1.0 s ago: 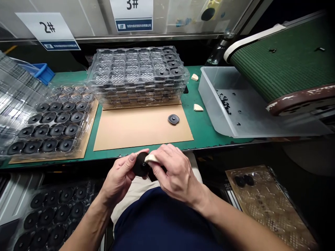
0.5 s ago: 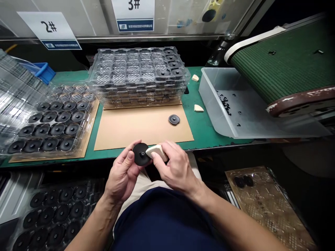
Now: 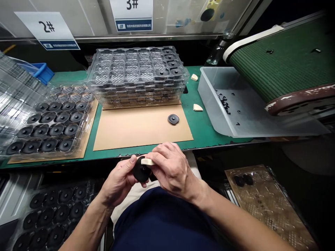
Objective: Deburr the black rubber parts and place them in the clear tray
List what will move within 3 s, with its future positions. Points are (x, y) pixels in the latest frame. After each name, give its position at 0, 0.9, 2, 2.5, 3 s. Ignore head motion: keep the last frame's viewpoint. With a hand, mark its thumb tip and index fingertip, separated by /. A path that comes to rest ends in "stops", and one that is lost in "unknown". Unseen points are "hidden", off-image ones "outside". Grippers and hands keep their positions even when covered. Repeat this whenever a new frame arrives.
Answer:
black rubber disc: (141, 169) (139, 155) (144, 169) (139, 158) (143, 183)
cream wedge-shaped deburring block: (148, 162) (152, 158) (150, 160) (152, 156) (143, 172)
left hand: (136, 156)/(148, 159) (142, 164)/(132, 143) (137, 161)/(143, 155) (137, 166)/(130, 145) (136, 174)/(145, 161)
right hand: (151, 164)/(146, 161) (152, 159)/(158, 165) (152, 166)/(151, 166) (151, 159)/(156, 164) (147, 171)/(142, 168)

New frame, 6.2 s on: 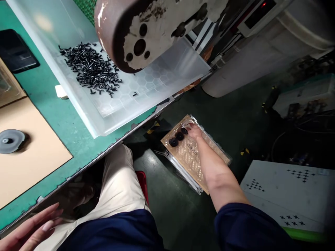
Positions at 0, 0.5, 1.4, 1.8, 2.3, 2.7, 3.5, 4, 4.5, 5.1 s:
black rubber disc: (10, 141) (10, 141) outside outside outside outside outside outside outside outside
cream wedge-shaped deburring block: hidden (179, 166) outside hidden hidden hidden hidden hidden hidden hidden
right hand: (187, 126)/(189, 125) (174, 162)/(175, 164) outside unknown

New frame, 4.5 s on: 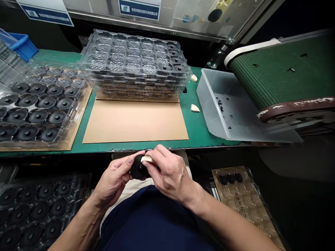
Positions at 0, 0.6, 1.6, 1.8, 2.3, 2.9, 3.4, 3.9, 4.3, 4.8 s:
black rubber disc: (139, 167) (135, 170) (135, 157) (134, 152) (141, 178) (136, 156) (137, 179) (137, 153) (140, 169) (147, 170)
cream wedge-shaped deburring block: (147, 160) (141, 164) (146, 150) (147, 157) (140, 171) (150, 155) (138, 170) (146, 160) (147, 159) (169, 146)
left hand: (133, 156)/(143, 154) (132, 156)/(142, 163) (128, 155)/(131, 145) (131, 158)/(128, 142) (139, 159)/(147, 165) (137, 166)/(129, 143) (134, 161)/(140, 171) (138, 165)/(130, 145) (132, 166)/(138, 152) (141, 167)/(147, 153)
right hand: (148, 162)/(145, 164) (147, 164)/(140, 162) (145, 156)/(145, 157) (146, 157)/(147, 161) (147, 170)/(137, 171) (150, 155)/(151, 159) (142, 171)/(136, 168) (144, 160)/(147, 165) (148, 162)/(150, 164) (167, 150)/(164, 142)

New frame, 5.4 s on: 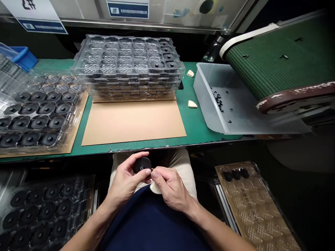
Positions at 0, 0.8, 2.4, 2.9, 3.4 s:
black rubber disc: (142, 166) (165, 172) (255, 173) (254, 170) (254, 170)
cream wedge-shaped deburring block: (155, 187) (172, 181) hidden hidden (203, 173)
left hand: (153, 169)/(148, 154) (169, 175)/(164, 156) unknown
right hand: (153, 173)/(149, 183) (171, 165)/(176, 180) (257, 175)/(261, 175) (246, 175)/(250, 177) (201, 171)/(201, 166)

